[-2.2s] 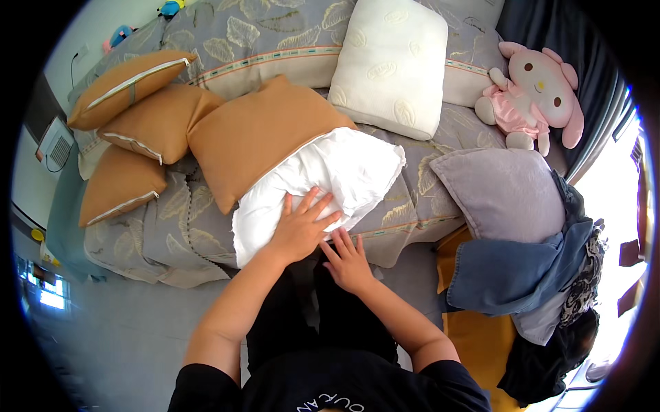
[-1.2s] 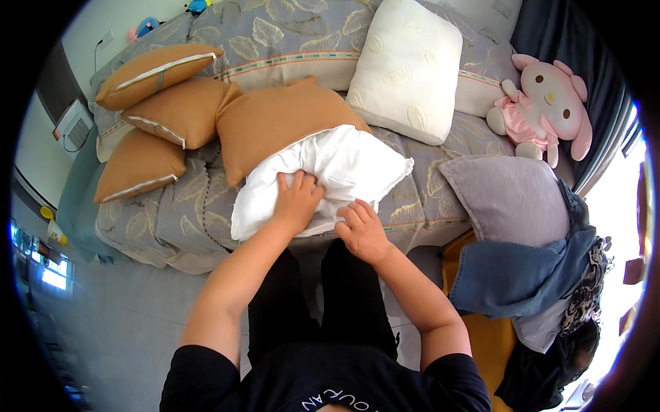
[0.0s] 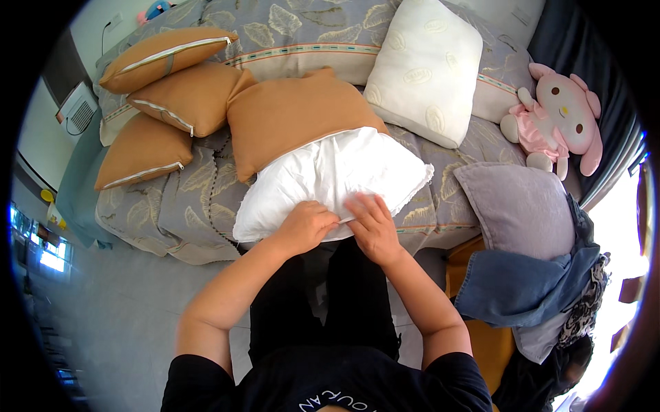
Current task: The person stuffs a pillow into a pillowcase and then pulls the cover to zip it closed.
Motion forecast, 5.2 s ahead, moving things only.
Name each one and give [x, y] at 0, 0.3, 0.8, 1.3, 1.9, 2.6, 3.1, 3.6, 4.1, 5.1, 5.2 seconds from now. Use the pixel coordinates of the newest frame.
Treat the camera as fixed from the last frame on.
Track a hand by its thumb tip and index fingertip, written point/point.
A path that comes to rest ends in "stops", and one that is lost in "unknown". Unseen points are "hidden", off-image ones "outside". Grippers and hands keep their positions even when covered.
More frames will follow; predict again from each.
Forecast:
white pillow insert: [330, 181] [330, 186] [339, 178] [338, 179] [352, 173] [368, 199] [371, 200] [353, 221] [326, 242] [345, 216] [348, 205]
tan pillowcase with grey stripe: [299, 115] [299, 115] [299, 115] [294, 120] [292, 114] [299, 136] [304, 142] [301, 146] [295, 137] [294, 149] [294, 149]
left hand: [338, 230]/[330, 225] [341, 229]/[334, 220] [306, 200]/[311, 198] [276, 176]/[259, 156] [270, 173]/[275, 165] [341, 170]/[347, 158] [335, 190]/[341, 175] [342, 204]/[353, 190] [345, 210]/[352, 204] [255, 235]/[293, 228] [246, 232]/[280, 220]
right hand: [356, 227]/[353, 222] [352, 211]/[357, 205] [294, 234]/[280, 184] [287, 205]/[290, 173] [290, 171]/[296, 164] [320, 212]/[340, 184] [308, 200]/[317, 180] [333, 215]/[353, 193] [316, 218]/[322, 199] [346, 241]/[328, 228] [336, 225]/[330, 213]

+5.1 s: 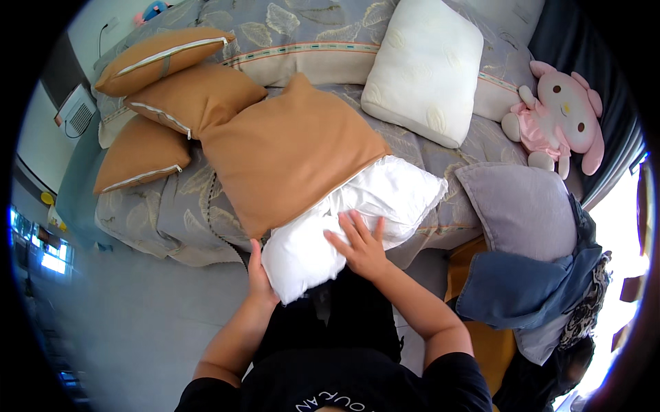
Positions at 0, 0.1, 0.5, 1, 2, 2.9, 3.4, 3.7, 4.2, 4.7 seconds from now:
white pillow insert: [345, 218] [348, 207] [374, 131] [370, 197] [339, 207] [357, 171] [361, 215] [375, 216] [364, 213] [362, 192]
tan pillowcase with grey stripe: [291, 154] [291, 154] [268, 69] [313, 122] [319, 117] [292, 119] [288, 128] [291, 146] [293, 148] [283, 144]
left hand: [254, 238]/[293, 231] [245, 235]/[280, 222] [325, 179]/[280, 129] [355, 192]/[352, 168] [336, 157]/[337, 147] [313, 191]/[304, 186] [327, 193]/[318, 180] [309, 236]/[299, 230] [309, 218]/[300, 211] [314, 228]/[322, 201]
right hand: [347, 243]/[328, 231] [337, 227]/[330, 215] [413, 151]/[375, 130] [418, 201]/[407, 204] [337, 174]/[352, 150] [344, 153]/[366, 136] [377, 206]/[400, 176] [313, 212]/[332, 186] [378, 224]/[390, 199] [365, 243]/[366, 251]

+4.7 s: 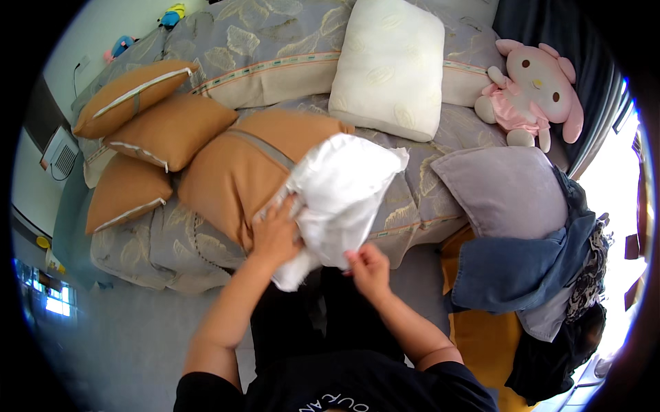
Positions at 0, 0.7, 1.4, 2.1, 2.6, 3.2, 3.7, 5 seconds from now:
white pillow insert: [338, 201] [299, 218] [285, 223] [266, 244] [278, 237] [267, 233] [256, 241] [299, 237]
tan pillowcase with grey stripe: [253, 167] [241, 165] [241, 165] [241, 165] [244, 161] [242, 164] [222, 173] [274, 160]
left hand: [298, 242]/[301, 214] [282, 228]/[283, 221] [315, 283]/[306, 253] [277, 262]/[271, 266] [271, 244]/[267, 246] [279, 197]/[278, 192] [237, 251]/[233, 247] [292, 249]/[291, 244]
right hand: [348, 250]/[351, 258] [295, 288]/[302, 293] [308, 267]/[307, 270] [293, 258]/[287, 242] [318, 196]/[329, 178] [329, 222]/[331, 218] [332, 215]/[333, 199] [299, 199]/[280, 184]

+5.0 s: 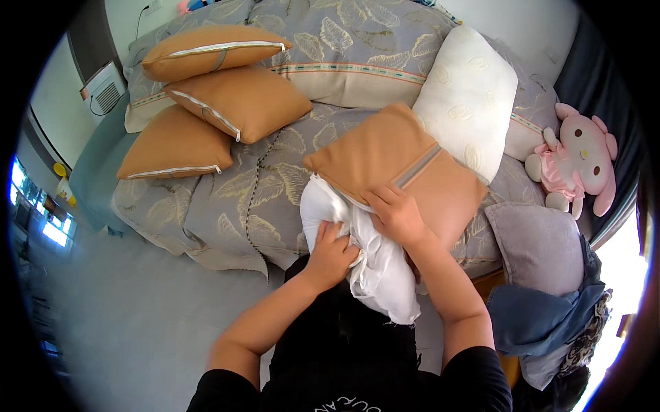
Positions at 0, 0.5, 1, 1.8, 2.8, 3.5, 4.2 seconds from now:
white pillow insert: [361, 245] [346, 263] [343, 254] [341, 253] [329, 257] [336, 251] [335, 244]
tan pillowcase with grey stripe: [407, 175] [392, 173] [401, 185] [406, 184] [401, 184] [410, 189] [394, 182]
left hand: [351, 256]/[352, 251] [345, 247]/[345, 239] [345, 248]/[342, 242] [318, 248]/[317, 243] [364, 251]/[363, 245] [389, 261]/[398, 244] [325, 246]/[325, 238]
right hand: [377, 210]/[366, 192] [346, 235]/[341, 222] [367, 223]/[360, 208] [391, 247]/[387, 221] [355, 245]/[351, 224] [399, 261]/[401, 238] [367, 223]/[361, 202]

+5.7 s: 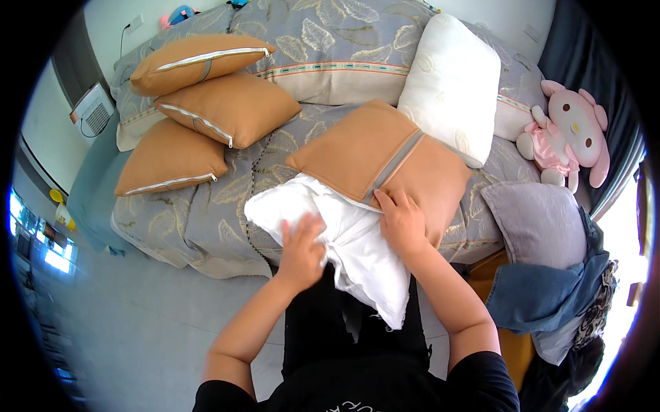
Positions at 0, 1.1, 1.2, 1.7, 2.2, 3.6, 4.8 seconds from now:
white pillow insert: [335, 237] [341, 246] [339, 244] [368, 218] [363, 241] [374, 233] [371, 234]
tan pillowcase with grey stripe: [387, 165] [385, 169] [376, 163] [354, 145] [349, 154] [342, 153] [345, 150]
left hand: [328, 258]/[326, 250] [393, 247]/[396, 233] [390, 245]/[391, 228] [385, 259]/[382, 246] [360, 199]/[367, 184] [316, 214]/[311, 212] [315, 212]/[311, 210]
right hand: [381, 207]/[374, 191] [405, 236]/[399, 219] [400, 222]/[388, 208] [384, 222]/[392, 203] [360, 206]/[368, 190] [326, 244]/[327, 231] [325, 230]/[324, 221]

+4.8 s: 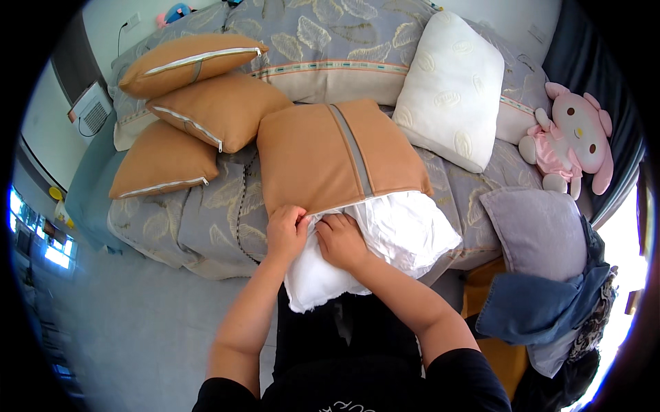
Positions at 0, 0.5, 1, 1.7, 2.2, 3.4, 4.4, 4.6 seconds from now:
white pillow insert: [366, 242] [369, 243] [368, 247] [366, 242] [358, 252] [358, 251] [365, 254] [386, 254]
tan pillowcase with grey stripe: [340, 154] [340, 156] [346, 153] [352, 153] [343, 158] [344, 155] [336, 160] [352, 165]
left hand: [308, 219]/[304, 216] [311, 217]/[307, 215] [326, 209]/[325, 204] [347, 200]/[356, 184] [349, 212]/[357, 196] [349, 198]/[353, 184] [332, 219]/[330, 213] [358, 235]/[357, 231]
right hand: [319, 236]/[318, 227] [318, 229]/[322, 222] [342, 225]/[356, 201] [377, 212]/[388, 196] [370, 206]/[370, 195] [374, 208]/[376, 207] [337, 240]/[340, 217] [323, 244]/[324, 229]

